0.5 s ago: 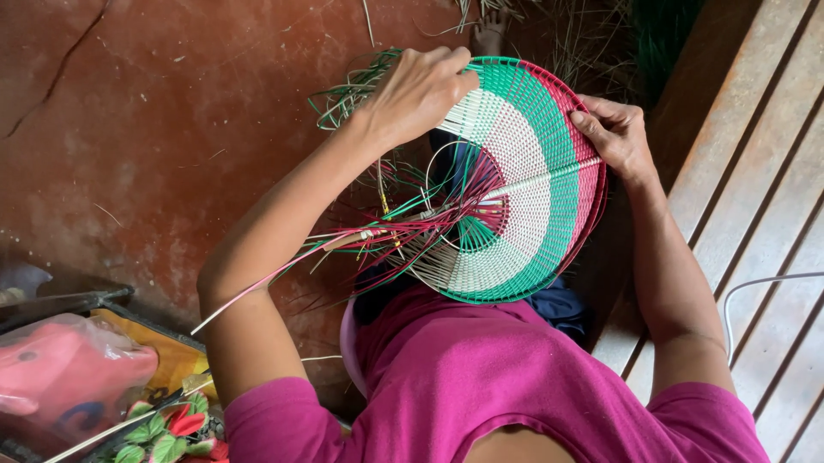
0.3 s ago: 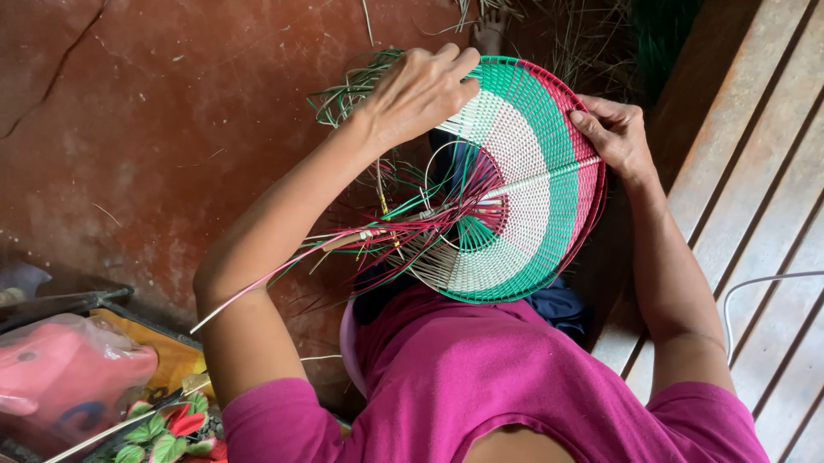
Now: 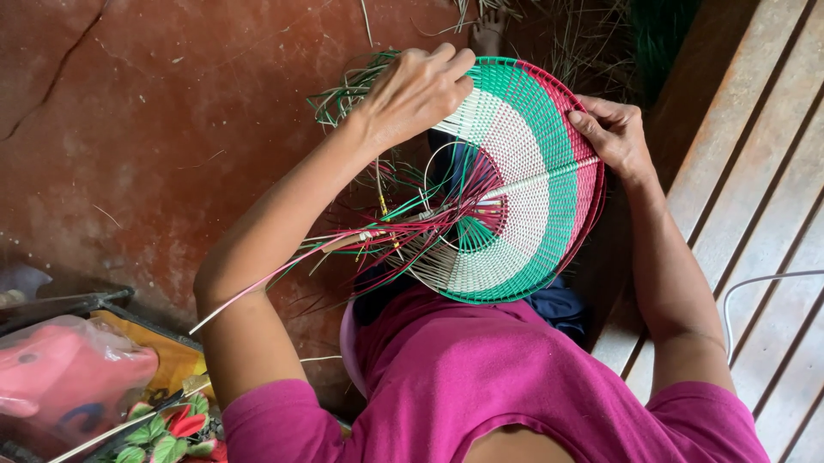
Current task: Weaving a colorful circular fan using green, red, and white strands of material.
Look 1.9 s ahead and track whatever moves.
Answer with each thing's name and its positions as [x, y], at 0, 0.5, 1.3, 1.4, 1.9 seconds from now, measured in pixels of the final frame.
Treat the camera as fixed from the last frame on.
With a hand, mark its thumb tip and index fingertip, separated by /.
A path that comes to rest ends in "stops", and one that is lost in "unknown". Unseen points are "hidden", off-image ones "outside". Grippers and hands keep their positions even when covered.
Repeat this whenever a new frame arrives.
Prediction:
white weaving strand: hidden hidden [381, 79] [367, 77] [348, 79]
left hand: [448, 75]/[440, 87] [458, 67]/[450, 74] [306, 67]/[307, 72] [280, 68]/[282, 71] [239, 72]/[238, 71]

